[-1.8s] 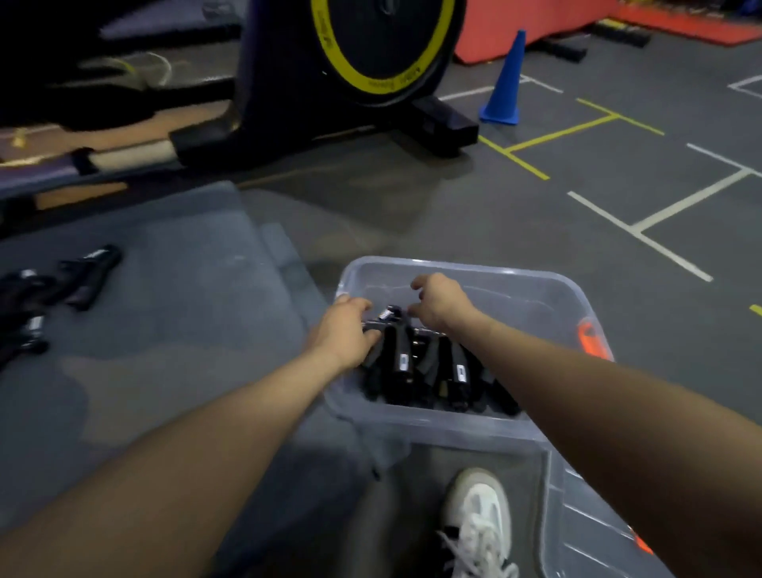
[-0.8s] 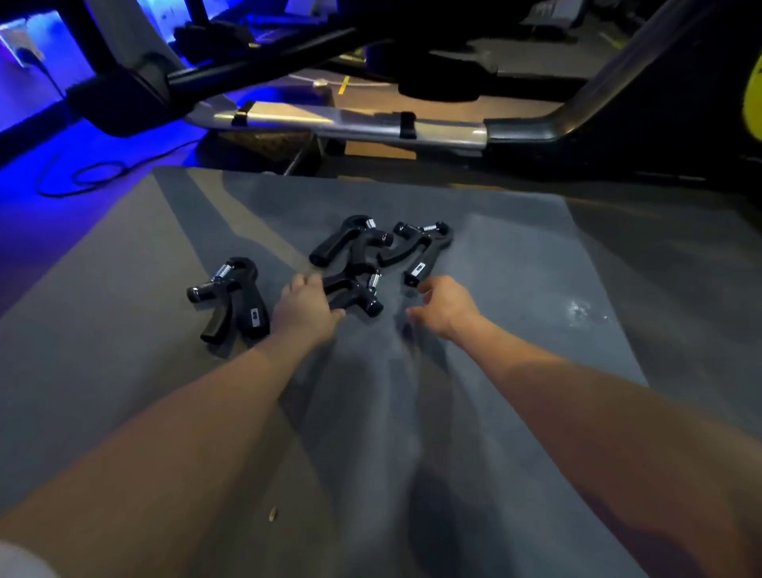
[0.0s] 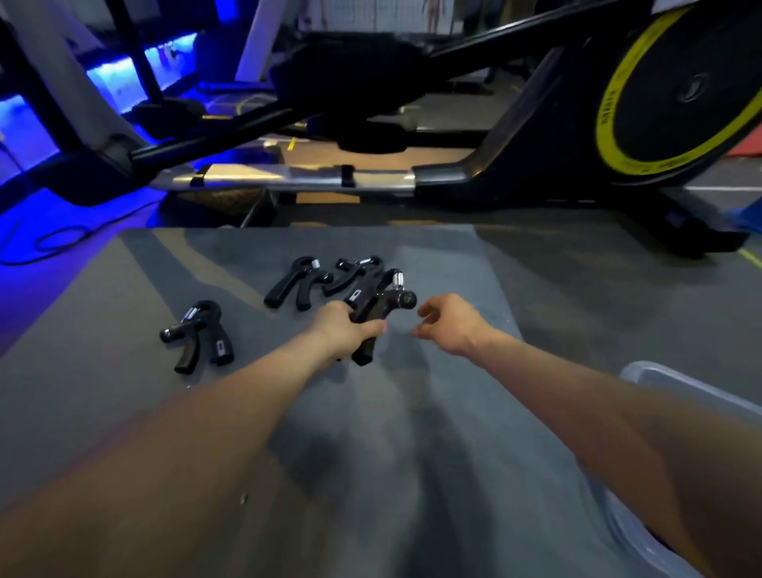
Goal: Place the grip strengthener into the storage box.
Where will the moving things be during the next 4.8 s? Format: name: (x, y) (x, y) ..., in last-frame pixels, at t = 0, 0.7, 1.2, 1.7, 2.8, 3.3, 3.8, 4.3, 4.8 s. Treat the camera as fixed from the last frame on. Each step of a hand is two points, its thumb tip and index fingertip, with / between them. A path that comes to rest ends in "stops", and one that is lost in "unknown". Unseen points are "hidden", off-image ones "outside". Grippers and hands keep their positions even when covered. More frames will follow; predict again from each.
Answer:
black grip strengthener: (377, 310) (747, 403) (722, 472) (731, 512) hidden hidden hidden hidden (722, 516)
black grip strengthener: (355, 274) (355, 274) (355, 274) (355, 274) (355, 274) (355, 274) (356, 276) (461, 306) outside
left hand: (388, 322)/(368, 331) outside (663, 457)/(653, 418) (650, 459)/(658, 417) (548, 362)/(533, 330) (325, 307)/(316, 290) (316, 298)/(307, 287) (403, 307)/(395, 289) (709, 443)/(694, 390)
right hand: (410, 329)/(421, 315) outside outside outside (603, 371)/(611, 369) (368, 295)/(383, 286) (353, 287)/(367, 283) (493, 325)/(496, 320) outside

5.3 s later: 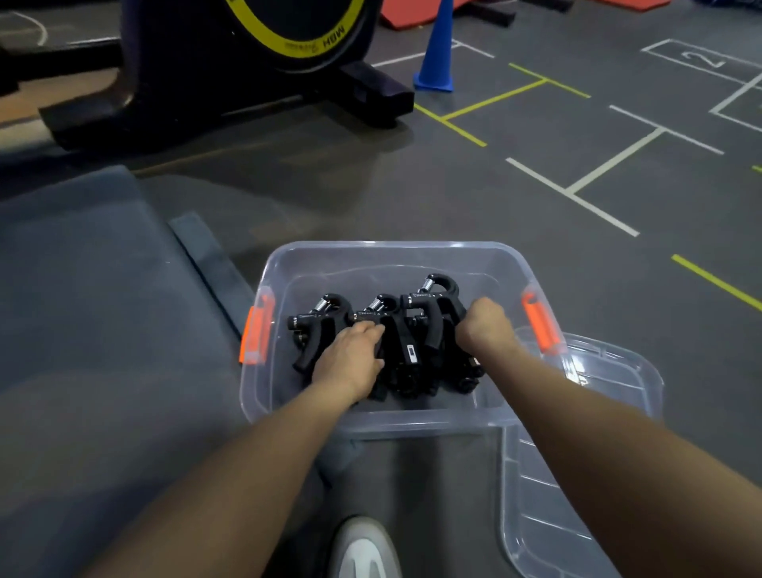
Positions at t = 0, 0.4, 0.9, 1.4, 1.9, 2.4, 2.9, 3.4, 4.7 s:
black grip strengthener: (438, 319) (442, 332) (418, 320) stops
black grip strengthener: outside outside outside outside outside outside outside outside (302, 283)
left hand: (380, 355)/(382, 317) (368, 359)/(371, 337) (359, 341)/(360, 317) outside outside outside outside outside (283, 295)/(294, 300)
right hand: (466, 328)/(471, 324) (474, 337)/(475, 329) (422, 315)/(423, 302) outside/(16, 284) outside outside outside outside/(16, 305) (321, 314)/(330, 312)

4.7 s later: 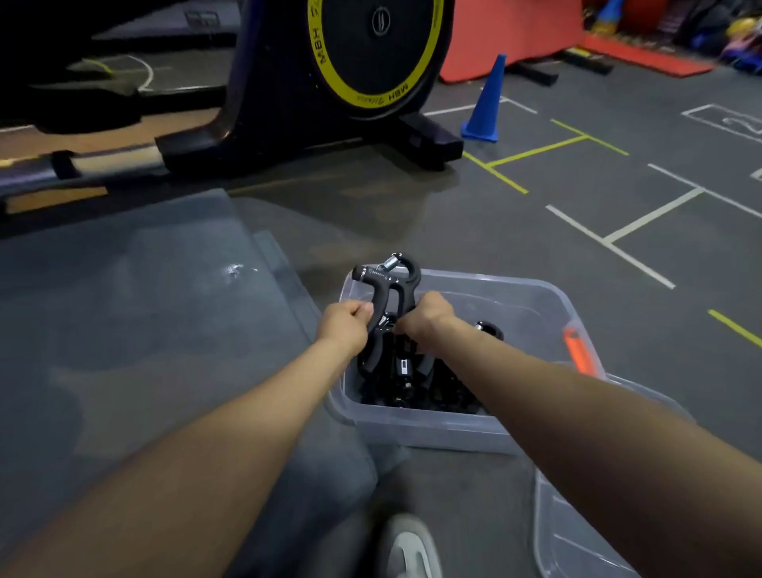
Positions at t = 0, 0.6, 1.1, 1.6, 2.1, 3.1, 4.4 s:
black grip strengthener: (388, 298) (381, 345) (382, 338) stops
black grip strengthener: outside outside outside outside outside (142, 289) (441, 346)
left hand: (368, 307)/(374, 312) (340, 333)/(340, 307) (274, 325)/(265, 306) outside outside (120, 328)/(117, 323) (415, 363)/(394, 328)
right hand: (397, 326)/(408, 324) (404, 350)/(409, 348) (331, 306)/(346, 284) outside/(12, 363) outside (129, 297)/(128, 308) (456, 340)/(459, 338)

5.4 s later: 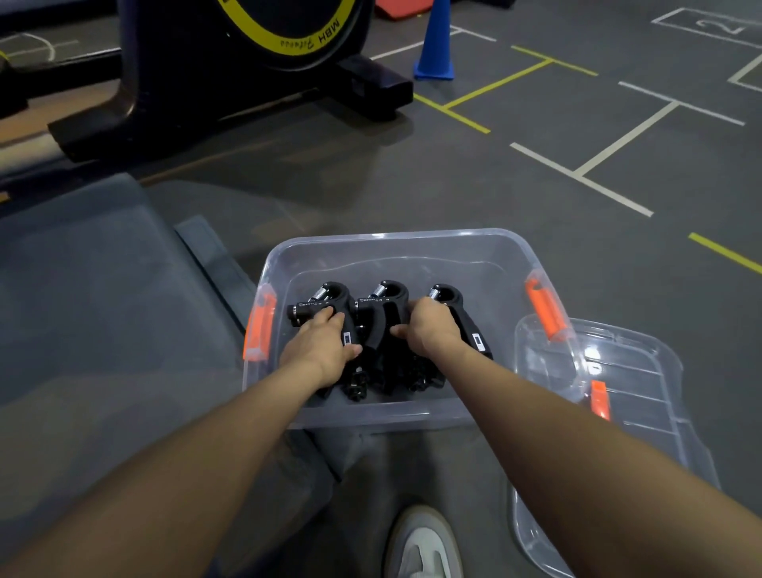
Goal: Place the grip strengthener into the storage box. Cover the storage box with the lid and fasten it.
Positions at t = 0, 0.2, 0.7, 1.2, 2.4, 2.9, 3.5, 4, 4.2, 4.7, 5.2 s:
clear lid with orange handle: (607, 423) (607, 423) (607, 423) (595, 444) outside (613, 374) (414, 321) (408, 314) (404, 319) (402, 320) (390, 320)
left hand: (359, 341)/(339, 306) (384, 336)/(371, 303) (669, 412)/(638, 346) (664, 527)/(654, 483) outside (550, 232)/(519, 254) (237, 251)/(251, 274) (269, 295)/(267, 288) (270, 297)/(266, 283) (335, 285)/(320, 251) (496, 362)/(469, 292)
right hand: (392, 327)/(407, 316) (431, 313)/(445, 297) outside (759, 519)/(754, 509) outside outside (564, 305)/(594, 320) (550, 299)/(573, 302) (554, 312)/(571, 312) (545, 311)/(571, 313) (530, 308)/(554, 322)

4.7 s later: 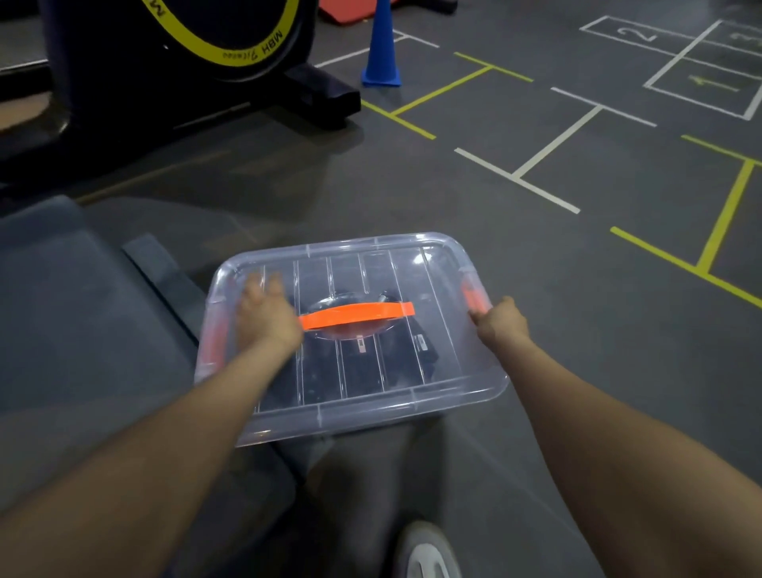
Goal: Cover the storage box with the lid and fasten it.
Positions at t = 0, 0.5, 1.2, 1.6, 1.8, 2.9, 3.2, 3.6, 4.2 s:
clear plastic storage box: (351, 346) (351, 346) (351, 346) (351, 346) (351, 346) (360, 352) (357, 352) (346, 313) (293, 276)
clear lid with orange handle: (355, 325) (354, 327) (348, 326) (357, 322) (356, 323) (347, 331) (351, 332) (337, 292) (280, 252)
left hand: (282, 301)/(267, 269) (431, 360)/(407, 299) (366, 331)/(356, 298) (211, 352)/(197, 351) (218, 342)/(222, 360) (295, 423)/(279, 377) (290, 427)/(274, 397) (300, 380)/(281, 356) (274, 333)/(252, 311)
right hand: (475, 311)/(498, 311) (462, 309)/(485, 320) (395, 308)/(398, 295) (264, 358)/(279, 306) (265, 358)/(278, 305) (363, 419)/(361, 346) (407, 400)/(376, 362) (401, 338)/(368, 314) (351, 282)/(332, 264)

